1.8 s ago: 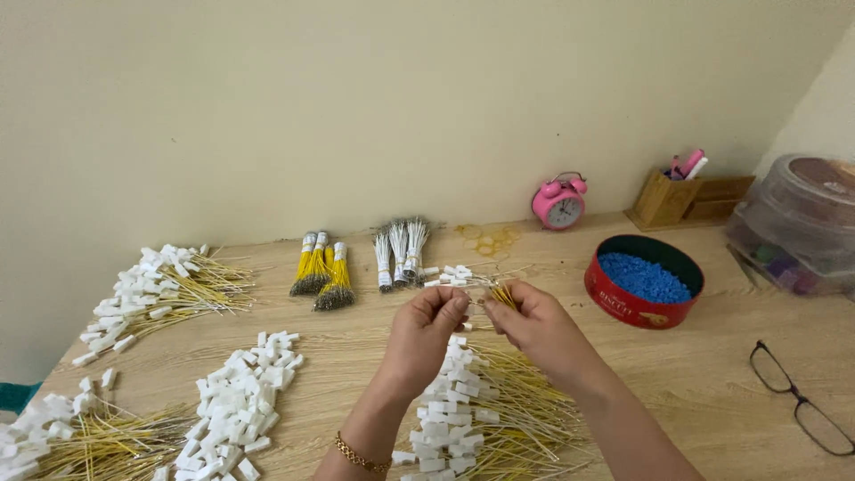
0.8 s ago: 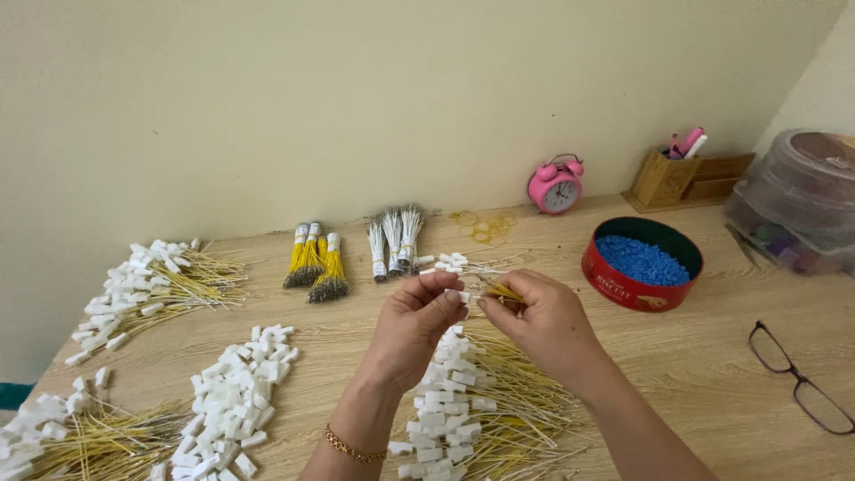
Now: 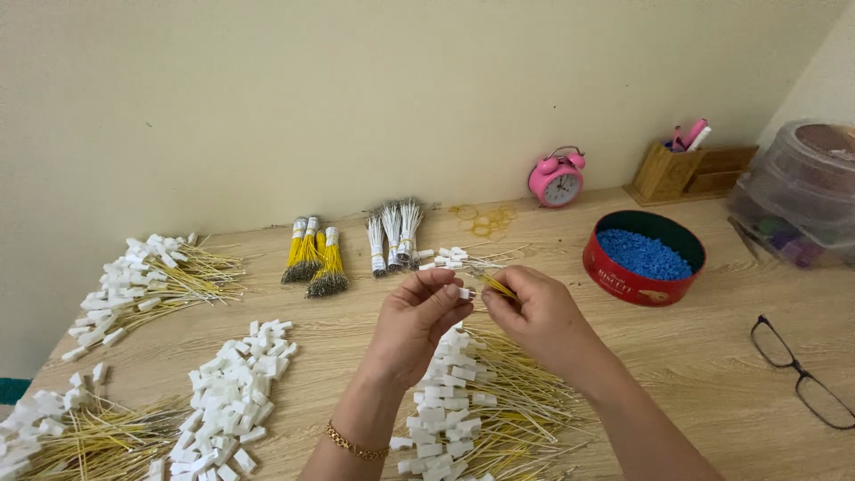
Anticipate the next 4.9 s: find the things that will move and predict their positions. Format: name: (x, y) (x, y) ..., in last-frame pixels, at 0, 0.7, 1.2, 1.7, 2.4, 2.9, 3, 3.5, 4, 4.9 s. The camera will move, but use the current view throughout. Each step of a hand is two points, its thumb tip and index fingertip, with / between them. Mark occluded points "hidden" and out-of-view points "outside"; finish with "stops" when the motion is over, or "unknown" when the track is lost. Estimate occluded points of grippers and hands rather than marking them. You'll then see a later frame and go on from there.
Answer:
bunch of yellow wires: (500, 286) (493, 293) (516, 265) (520, 274) (496, 281) (509, 275) (508, 273) (505, 283) (499, 281) (510, 277)
white connector with wire: hidden hidden hidden (445, 259) (456, 279) (459, 285) (456, 284) (463, 291) (466, 291) (461, 309)
left hand: (451, 289)/(451, 278) (457, 290)/(460, 280) (441, 276)/(438, 271) (442, 266)/(441, 262) (457, 283)/(461, 289) (453, 280)/(462, 281) (446, 276)/(458, 273) (448, 278)/(460, 280) (451, 281)/(459, 281) (439, 273)/(435, 265)
right hand: (484, 297)/(493, 298) (483, 304)/(490, 305) (511, 275)/(514, 276) (501, 284)/(501, 284) (481, 292)/(483, 291) (488, 284)/(491, 285) (487, 282)/(490, 285) (483, 292)/(488, 294) (483, 289)/(490, 294) (498, 287)/(509, 306)

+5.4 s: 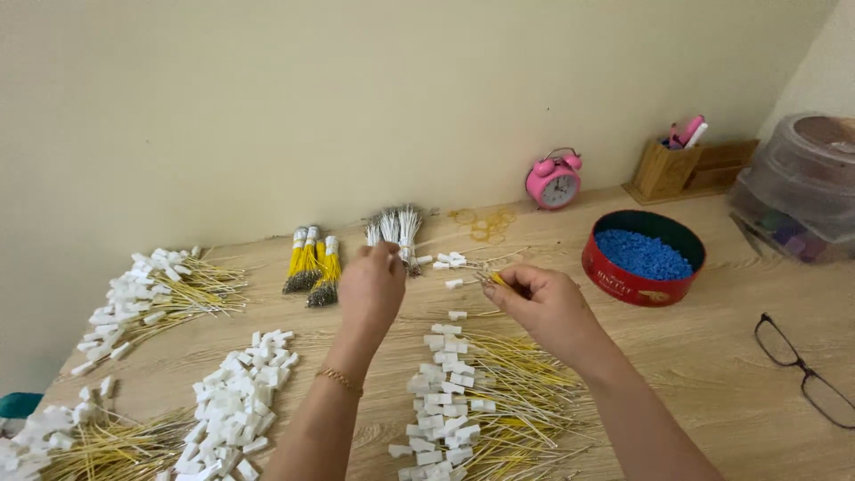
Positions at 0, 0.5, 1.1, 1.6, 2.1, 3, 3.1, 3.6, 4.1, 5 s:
bunch of yellow wires: (497, 279) (479, 292) (492, 285) (493, 294) (491, 295) (513, 264) (557, 235) (519, 263) (494, 280) (497, 291)
white connector with wire: (395, 257) (455, 291) (451, 294) (457, 300) (459, 302) (462, 316) (466, 314) (461, 312) (461, 312) hidden
left hand: (397, 256)/(397, 254) (453, 294)/(459, 295) (436, 286)/(454, 285) (443, 291)/(461, 289) (442, 292)/(459, 292) (451, 304)/(460, 297) (455, 316)/(462, 311) (464, 287)/(457, 271) (449, 279)/(449, 273) (445, 287)/(455, 287)
right hand: (491, 292)/(491, 295) (476, 302)/(480, 310) (478, 297)/(482, 295) (476, 303)/(477, 297) (478, 305)/(484, 299) (500, 273)/(497, 285) (544, 244)/(533, 255) (512, 276)/(512, 279) (488, 291)/(490, 297) (482, 300)/(489, 300)

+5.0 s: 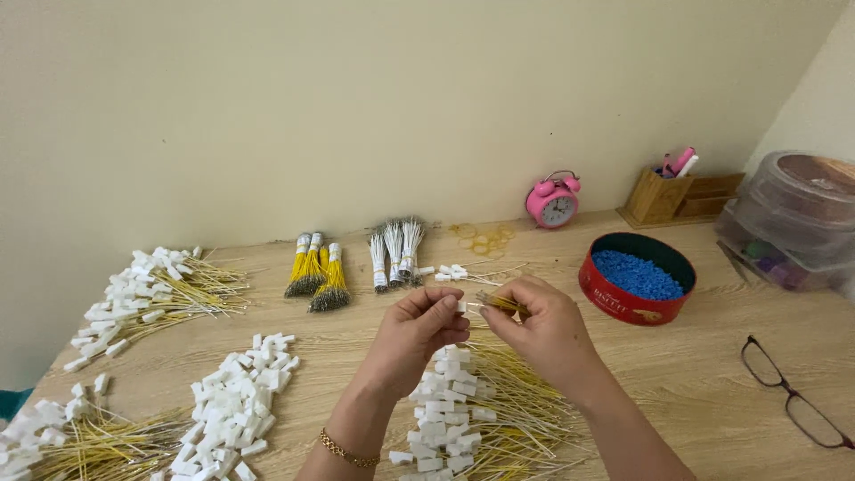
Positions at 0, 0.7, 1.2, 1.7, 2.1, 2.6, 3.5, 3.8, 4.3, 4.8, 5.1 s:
bunch of yellow wires: (501, 303) (490, 304) (489, 309) (487, 314) (489, 316) (513, 285) (502, 299) (499, 305) (508, 298) (502, 303) (508, 297)
white connector with wire: (461, 306) (456, 309) (456, 308) (460, 315) (465, 318) (457, 325) (457, 325) (457, 325) hidden hidden hidden
white connector with wire: hidden hidden hidden hidden hidden (441, 273) (427, 306) (429, 312) (463, 307) stops
left hand: (449, 298)/(459, 298) (443, 299)/(451, 299) (441, 297)/(451, 297) (445, 303)/(456, 304) (454, 310)/(461, 311) (444, 290)/(442, 276) (425, 314)/(421, 294) (428, 316)/(424, 309) (464, 312)/(470, 298) (464, 307)/(471, 294) (460, 305)/(468, 294)
right hand: (487, 311)/(493, 312) (479, 314)/(486, 316) (483, 319)/(487, 308) (481, 326)/(490, 314) (478, 325)/(484, 316) (507, 288)/(506, 288) (486, 312)/(489, 314) (481, 315)/(486, 316) (494, 310)/(500, 287) (491, 313)/(499, 303) (493, 307)/(498, 308)

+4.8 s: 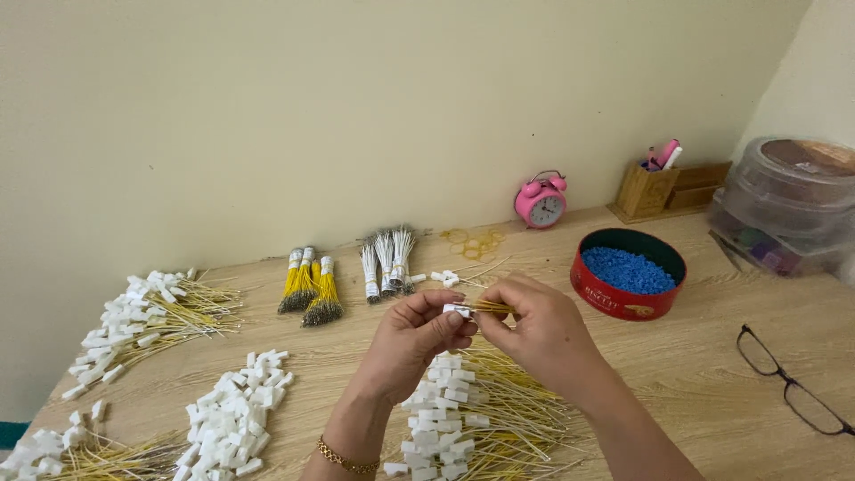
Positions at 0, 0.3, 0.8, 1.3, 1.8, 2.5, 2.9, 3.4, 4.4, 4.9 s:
bunch of yellow wires: (490, 307) (497, 300) (486, 309) (551, 248) (547, 273) (500, 297) (489, 308) (496, 309) (488, 311) (544, 262)
white connector with wire: (456, 310) (453, 308) (459, 316) (456, 330) (456, 330) (456, 330) hidden hidden hidden hidden
white connector with wire: hidden hidden hidden hidden (459, 286) (459, 299) (456, 312) (454, 314) (464, 318) (460, 329)
left hand: (453, 313)/(461, 300) (450, 311)/(458, 299) (457, 318)/(465, 309) (445, 292)/(444, 280) (454, 285)/(454, 282) (445, 308)/(448, 292) (441, 312)/(449, 301) (438, 312)/(447, 301) (449, 317)/(455, 309) (458, 337)/(459, 325)
right hand: (480, 318)/(487, 308) (482, 312)/(488, 312) (479, 318)/(485, 320) (551, 268)/(546, 246) (527, 280)/(525, 275) (484, 307)/(486, 299) (477, 319)/(481, 314) (482, 318)/(485, 312) (477, 319)/(481, 315) (534, 267)/(534, 261)

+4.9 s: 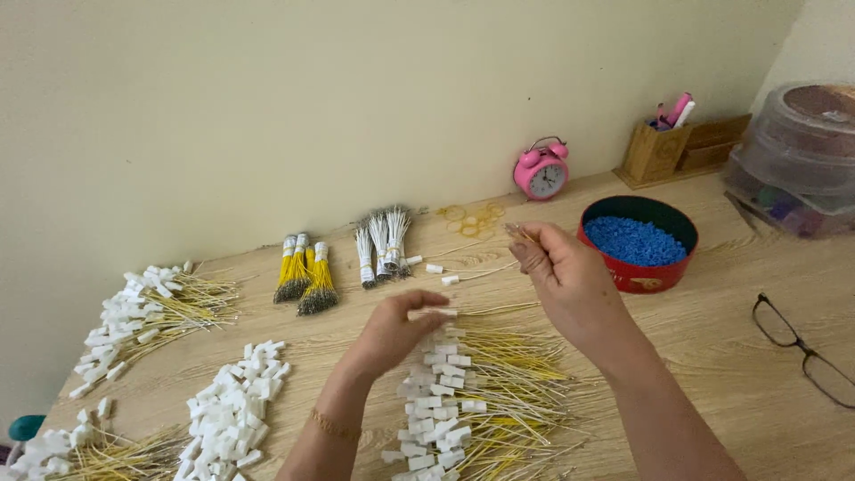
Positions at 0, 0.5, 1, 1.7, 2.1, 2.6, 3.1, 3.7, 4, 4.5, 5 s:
bunch of yellow wires: (526, 238) (501, 272) (474, 283) (464, 292) (464, 290) (462, 314) (472, 282) (462, 284) (464, 286) (457, 288) (452, 294)
white connector with wire: (450, 279) (447, 281) (423, 292) (432, 297) (435, 298) (439, 310) (435, 311) hidden hidden hidden hidden
white connector with wire: (434, 269) (434, 269) (434, 269) (434, 269) (434, 269) (434, 269) (429, 267) (432, 296) stops
left hand: (446, 319)/(447, 306) (449, 287)/(443, 279) (416, 293)/(426, 284) (418, 294)/(434, 287) (422, 294)/(434, 288) (415, 265)/(413, 256) (431, 271)/(431, 266) (431, 297)/(436, 300) (419, 289)/(433, 293) (410, 287)/(432, 292) (411, 288)/(431, 294)
right hand: (515, 243)/(517, 237) (485, 278)/(489, 278) (459, 295)/(464, 287) (453, 302)/(454, 293) (455, 301)/(460, 295) (456, 329)/(468, 337) (466, 291)/(470, 287) (447, 304)/(448, 280) (452, 296)/(455, 284) (452, 297)/(457, 293) (449, 301)/(451, 291)

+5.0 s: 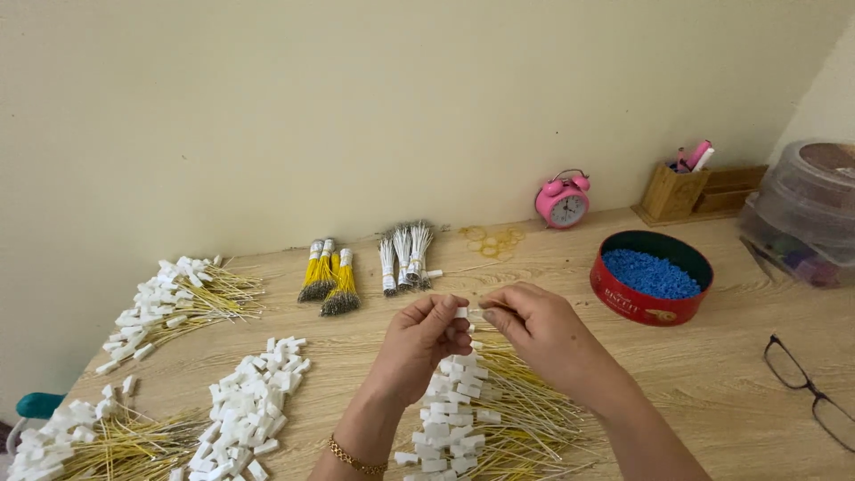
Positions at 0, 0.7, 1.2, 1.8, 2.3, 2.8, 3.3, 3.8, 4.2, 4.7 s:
bunch of yellow wires: (489, 309) (486, 317) (495, 329) (500, 313) (482, 318) (479, 321) (476, 323) hidden hidden hidden
white connector with wire: (461, 313) (468, 318) (467, 327) (469, 329) hidden hidden hidden hidden hidden hidden
white connector with wire: (433, 274) (433, 274) (440, 269) (446, 278) (458, 320) (462, 325) (464, 326) hidden hidden hidden
left hand: (447, 299)/(464, 308) (458, 310)/(467, 315) (439, 286)/(442, 272) (446, 276)/(450, 264) (444, 310)/(457, 309) (448, 314)/(462, 315) (452, 315)/(463, 315) (423, 337)/(414, 299) (182, 476)/(158, 406) outside/(154, 402)
right hand: (487, 314)/(487, 305) (482, 321)/(488, 319) (495, 330)/(501, 338) (497, 319)/(505, 318) (483, 322)/(488, 319) (479, 325)/(485, 326) (478, 327)/(483, 324) (496, 345)/(501, 338) (357, 313)/(358, 281) (174, 353)/(146, 315)

